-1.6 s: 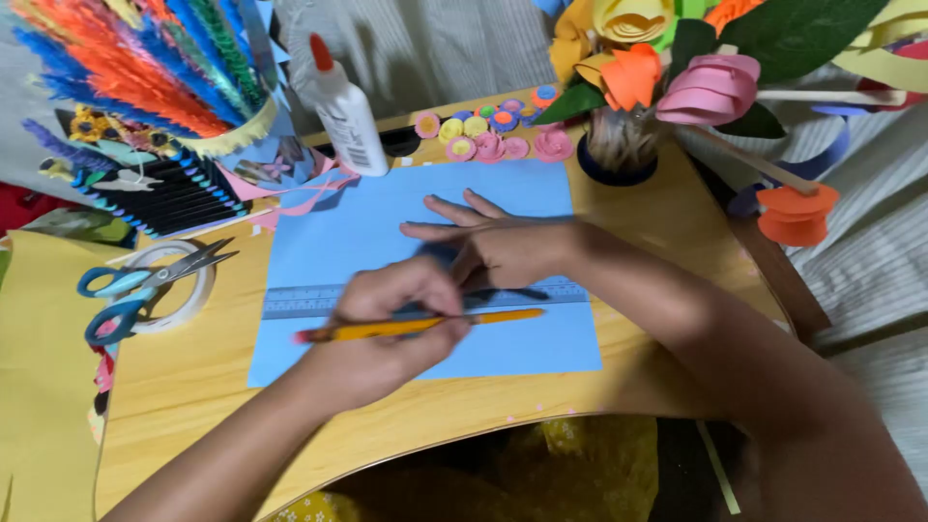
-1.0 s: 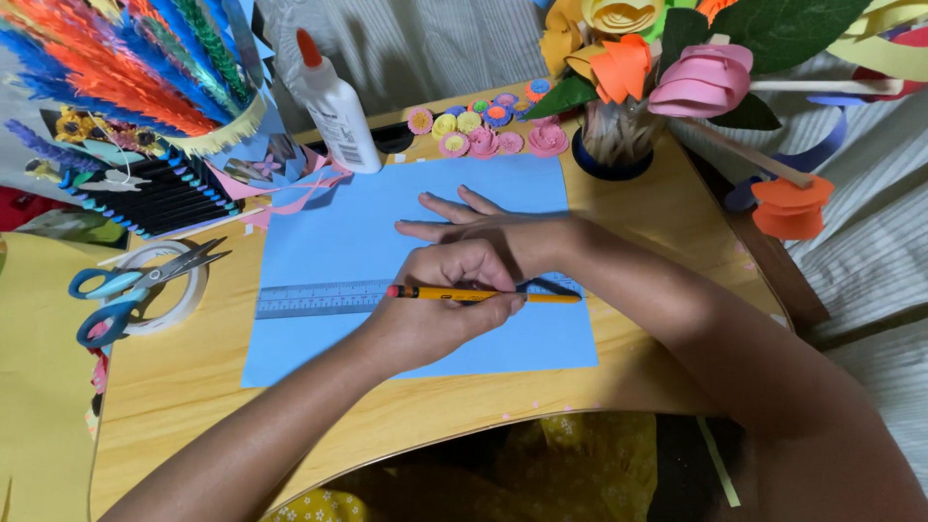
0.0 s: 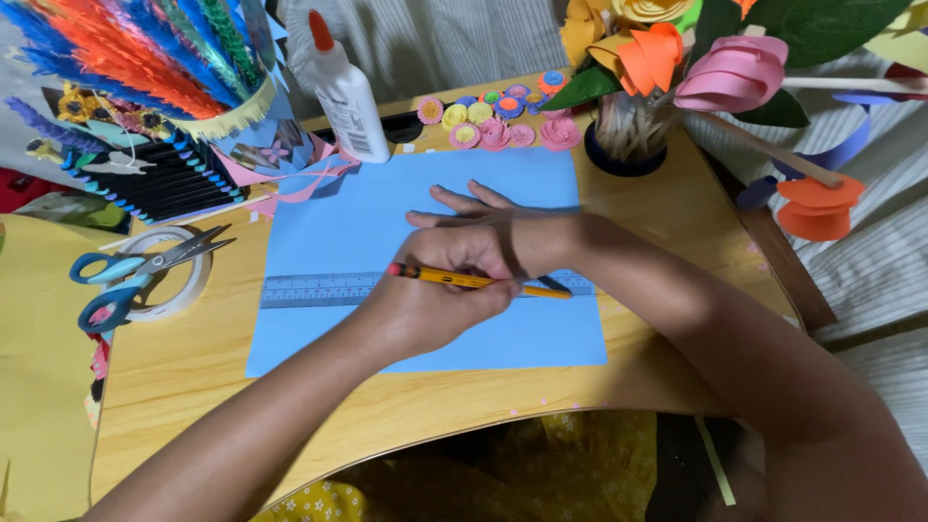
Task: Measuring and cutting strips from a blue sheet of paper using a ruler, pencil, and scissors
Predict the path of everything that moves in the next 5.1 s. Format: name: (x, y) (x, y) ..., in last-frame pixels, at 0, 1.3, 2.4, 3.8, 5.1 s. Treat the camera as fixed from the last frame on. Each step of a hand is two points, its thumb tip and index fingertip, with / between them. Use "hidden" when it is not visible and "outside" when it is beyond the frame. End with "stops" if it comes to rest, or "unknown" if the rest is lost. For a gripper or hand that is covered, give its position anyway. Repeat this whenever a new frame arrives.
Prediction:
blue sheet of paper: (392, 252) (392, 252) (392, 252) (415, 261) (412, 252)
clear plastic ruler: (370, 290) (370, 290) (443, 260) (513, 238) (513, 238)
yellow pencil: (478, 281) (108, 288) (203, 303) (171, 377) (171, 377)
left hand: (507, 291)/(509, 281) (171, 293)/(164, 283) (221, 321)/(200, 297) (269, 316)/(266, 319) (280, 314)/(267, 311)
right hand: (464, 284)/(423, 261) (450, 282)/(423, 291) (485, 267)/(468, 264) (461, 303)/(488, 304) (470, 290)/(497, 296)

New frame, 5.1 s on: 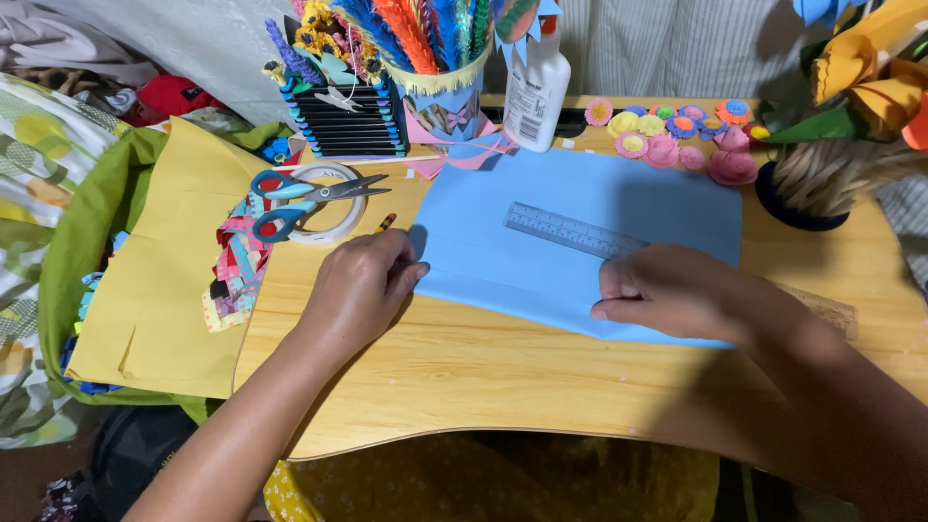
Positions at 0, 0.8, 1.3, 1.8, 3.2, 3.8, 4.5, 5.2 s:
left hand: (419, 270)/(409, 264) (407, 276)/(384, 264) (419, 271)/(423, 273) (407, 286)/(411, 296) (420, 289)/(414, 293) (399, 301)/(415, 285) (455, 319)/(486, 279) (404, 315)/(416, 274)
right hand: (609, 298)/(641, 312) (602, 313)/(644, 313) (661, 320)/(710, 339) (661, 329)/(705, 336) (645, 346)/(641, 335) (655, 390)/(651, 341) (561, 412)/(608, 327) (558, 416)/(618, 325)

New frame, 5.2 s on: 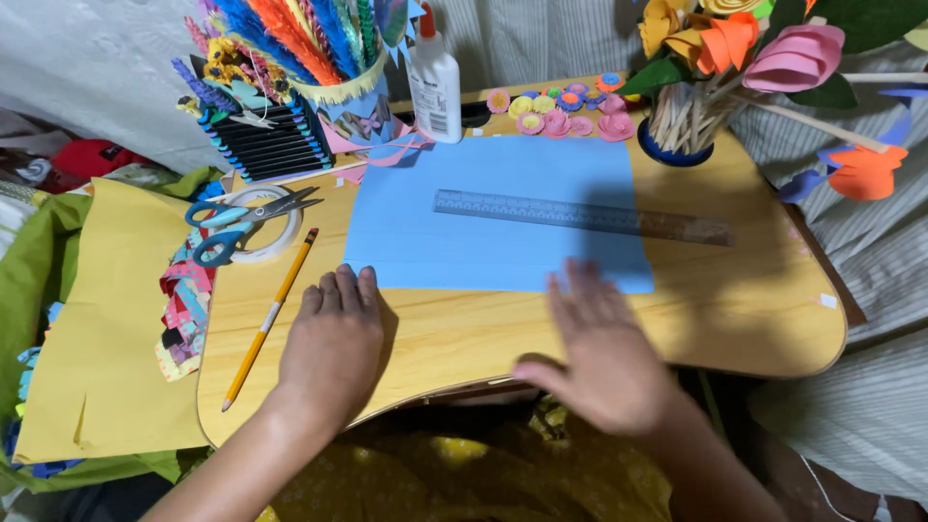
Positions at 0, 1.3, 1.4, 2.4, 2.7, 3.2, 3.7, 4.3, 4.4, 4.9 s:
clear plastic ruler: (580, 216) (564, 214) (560, 210) (490, 276) (485, 274) stops
left hand: (359, 310)/(363, 270) (355, 309)/(370, 274) (358, 305)/(372, 271) (342, 297)/(342, 282) (344, 298)/(339, 283) (338, 298)/(342, 282) (334, 304)/(348, 283) stops
right hand: (517, 370)/(551, 277) (577, 230)/(583, 205) (578, 220)/(587, 204) (507, 297)/(481, 266) (498, 289)/(474, 270) stops

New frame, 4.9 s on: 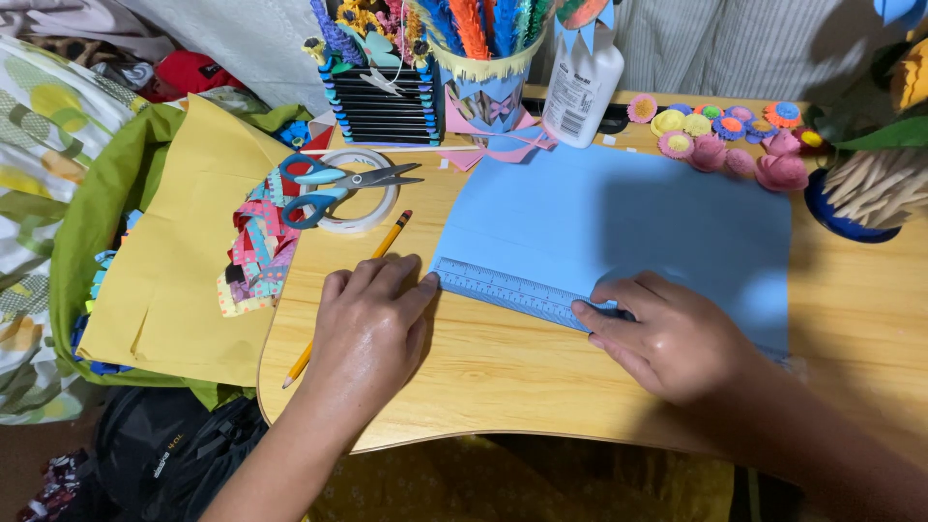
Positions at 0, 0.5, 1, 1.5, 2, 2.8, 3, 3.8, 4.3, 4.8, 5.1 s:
blue sheet of paper: (612, 244) (612, 244) (612, 244) (633, 240) (599, 297) (496, 164) (542, 137) (551, 190) (562, 167) (595, 90) (600, 99)
clear plastic ruler: (592, 315) (588, 311) (624, 298) (807, 279) (781, 284) outside stops
left hand: (418, 304)/(436, 284) (423, 295)/(430, 266) (448, 297)/(454, 271) (552, 310)/(545, 315) (515, 314)/(484, 327) (314, 15)/outside (429, 92)/outside (411, 150)/(420, 82) (399, 116)/(424, 136) (460, 152)/(458, 141) (452, 152)/(457, 146)
right hand: (595, 336)/(578, 312) (616, 332)/(582, 308) (680, 339)/(647, 312) (838, 306)/(819, 271) (769, 301)/(763, 254) (615, 192)/(674, 98) (636, 178)/(674, 105) (682, 179)/(754, 99) (666, 182)/(749, 98) (687, 164)/(754, 70) (691, 169)/(745, 89)

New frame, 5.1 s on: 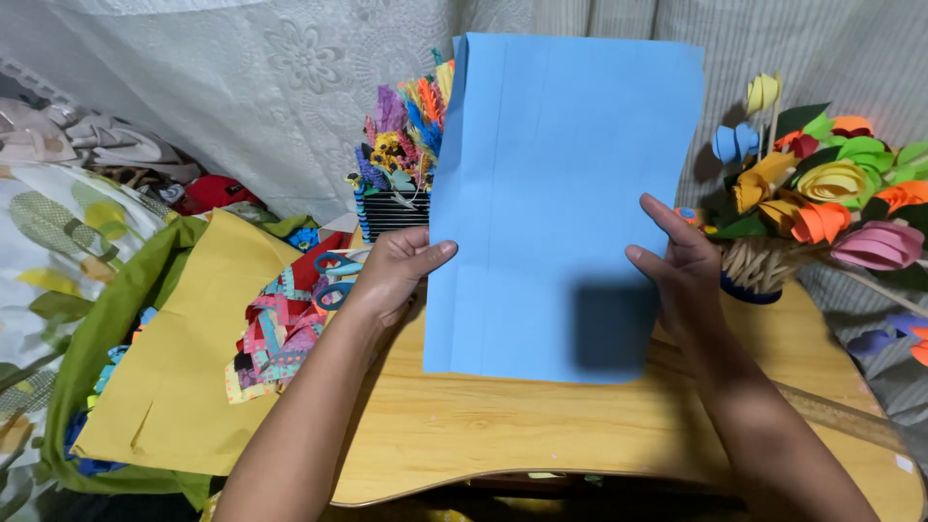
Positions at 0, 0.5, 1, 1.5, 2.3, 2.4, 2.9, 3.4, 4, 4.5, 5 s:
blue sheet of paper: (558, 206) (588, 166) (608, 165) (604, 168) (577, 121) (572, 124) (604, 93) (635, 71) (633, 68) (619, 78) (600, 93)
blue-handled scissors: (342, 277) (342, 277) (342, 277) (367, 273) (356, 267) (350, 263) (465, 333) (481, 297) (479, 296) (472, 292) (462, 279)
left hand: (458, 243)/(461, 239) (419, 217)/(424, 211) (363, 316)/(347, 323) (332, 291)/(341, 269) (320, 288)/(335, 265) (315, 299)/(318, 277) (493, 377)/(471, 345) (505, 330)/(481, 297) (500, 327)/(480, 300) (493, 324)/(475, 297) (483, 313)/(466, 287)
right hand: (627, 250)/(651, 199) (620, 254)/(640, 201) (639, 243)/(663, 198) (631, 246)/(657, 197) (631, 184)/(647, 121) (629, 184)/(645, 121) (664, 162)/(675, 97) (689, 128)/(710, 57) (684, 132)/(704, 63) (666, 134)/(689, 67) (650, 144)/(670, 80)

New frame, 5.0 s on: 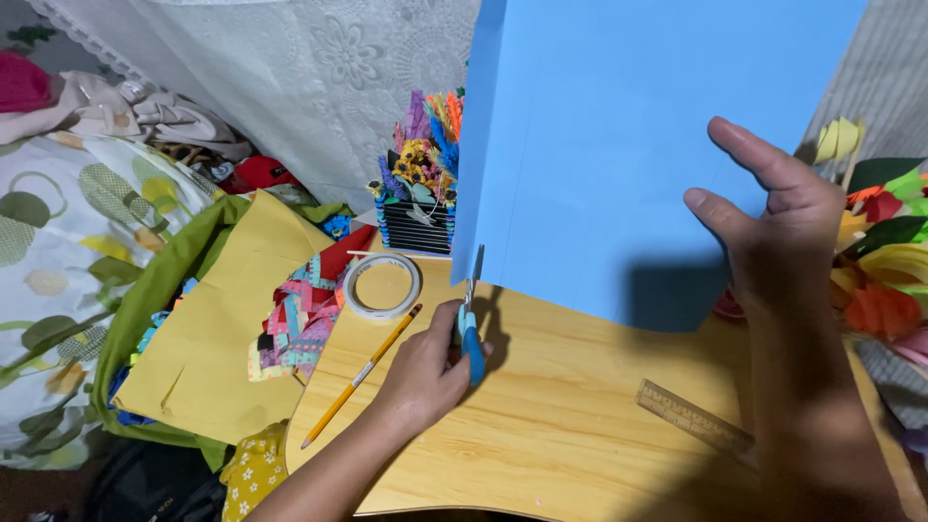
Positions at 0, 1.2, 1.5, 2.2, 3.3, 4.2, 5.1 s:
blue sheet of paper: (638, 133) (639, 136) (636, 138) (637, 135) (693, 118) (687, 123) (680, 128)
blue-handled scissors: (468, 310) (468, 310) (468, 310) (468, 310) (497, 281) stops
left hand: (485, 348)/(474, 315) (486, 350)/(475, 313) (487, 348)/(475, 319) (481, 349)/(478, 313) (512, 324)/(509, 284) (513, 329)/(506, 305) (511, 326)/(502, 314)
right hand: (688, 196)/(720, 128) (691, 199)/(721, 127) (688, 200)/(717, 129) (692, 199)/(721, 127) (741, 186)/(780, 111) (735, 192)/(772, 120) (726, 196)/(762, 126)

